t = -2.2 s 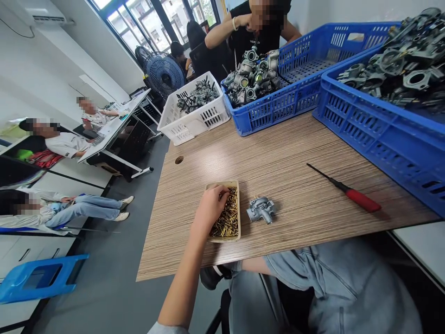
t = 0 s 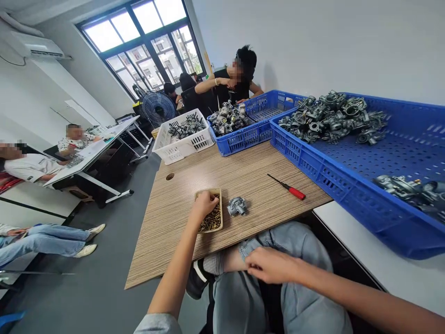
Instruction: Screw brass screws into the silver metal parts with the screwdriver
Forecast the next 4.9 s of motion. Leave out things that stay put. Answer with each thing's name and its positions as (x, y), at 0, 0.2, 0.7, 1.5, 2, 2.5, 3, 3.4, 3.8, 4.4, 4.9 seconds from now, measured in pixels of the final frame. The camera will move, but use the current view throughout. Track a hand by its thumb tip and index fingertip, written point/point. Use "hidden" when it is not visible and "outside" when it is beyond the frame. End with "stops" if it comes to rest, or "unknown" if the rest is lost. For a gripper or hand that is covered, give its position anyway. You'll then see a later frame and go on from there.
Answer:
red-handled screwdriver: (288, 187) (288, 187) (288, 187) (288, 187) (288, 183) (279, 201) (277, 205) (276, 205) (265, 209) (268, 204) (267, 206)
silver metal part: (237, 206) (237, 206) (237, 206) (239, 204) (245, 207) stops
right hand: (252, 271)/(252, 276) (258, 244)/(260, 251) (260, 245)/(263, 250) (275, 200)/(279, 206) (293, 186)/(293, 185) (287, 203)/(284, 199) (283, 205)/(286, 207) (280, 205)/(282, 204) (274, 211)/(273, 209) (270, 203)/(282, 203) (275, 208)/(274, 204)

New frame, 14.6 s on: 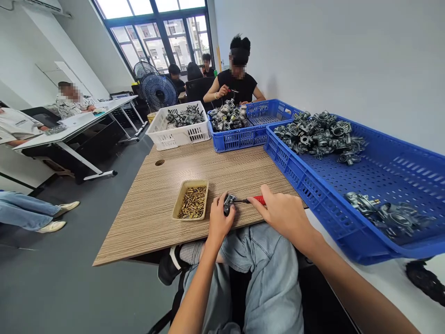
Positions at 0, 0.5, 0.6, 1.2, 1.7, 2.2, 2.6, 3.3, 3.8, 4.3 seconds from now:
red-handled screwdriver: hidden hidden hidden hidden hidden hidden (259, 209) outside (176, 325) outside
silver metal part: (229, 203) (228, 203) (228, 203) (228, 202) (229, 203) (229, 203) (232, 204) (236, 189) stops
left hand: (231, 205)/(228, 192) (231, 205)/(228, 192) (231, 205)/(228, 192) (231, 205)/(228, 192) (231, 205)/(228, 192) (232, 205)/(228, 192) (235, 205)/(231, 192) (238, 194)/(235, 184) stops
right hand: (252, 198)/(263, 198) (255, 199)/(262, 198) (253, 197)/(264, 197) (253, 197)/(263, 197) (254, 195)/(264, 197) (254, 195)/(263, 195) (247, 209)/(250, 205) outside outside outside

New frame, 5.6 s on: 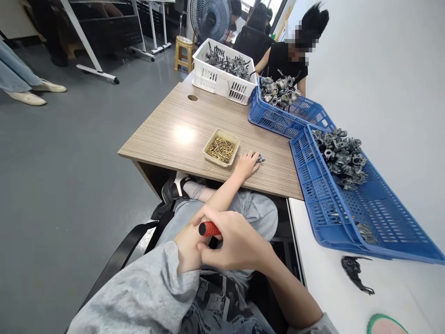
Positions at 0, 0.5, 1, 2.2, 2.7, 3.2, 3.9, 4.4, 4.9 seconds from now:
red-handled screwdriver: (211, 231) (213, 228) (212, 224) (214, 230) (220, 228) (220, 225) (210, 226) (217, 225) (215, 227)
left hand: (258, 164)/(259, 155) (258, 164)/(259, 155) (259, 164)/(260, 156) (259, 164)/(259, 156) (259, 164)/(260, 155) (260, 165)/(262, 154) (261, 165)/(262, 156) (257, 183)/(257, 169) (257, 179)/(259, 163)
right hand: (205, 245)/(198, 230) (205, 243)/(197, 228) (207, 236)/(195, 226) stops

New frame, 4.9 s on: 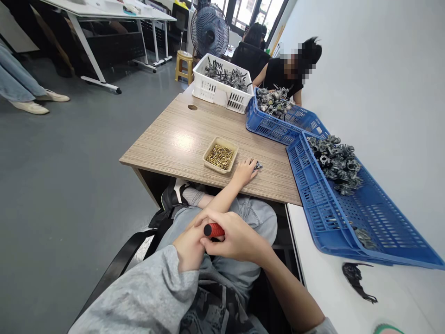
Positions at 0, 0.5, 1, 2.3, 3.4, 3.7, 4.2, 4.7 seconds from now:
red-handled screwdriver: (215, 232) (214, 231) (217, 230) (216, 230) (277, 182) (305, 163) (287, 162) (289, 164)
left hand: (256, 184)/(257, 169) (260, 173)/(261, 164) (257, 170)/(258, 165) (258, 176)/(258, 166) (258, 169)/(258, 161) stops
right hand: (205, 243)/(195, 230) (199, 247)/(195, 230) (205, 246)/(196, 230) (206, 244)/(195, 231) (273, 180)/(270, 181) (308, 159)/(308, 158) (297, 166)/(293, 161) (299, 169)/(292, 164)

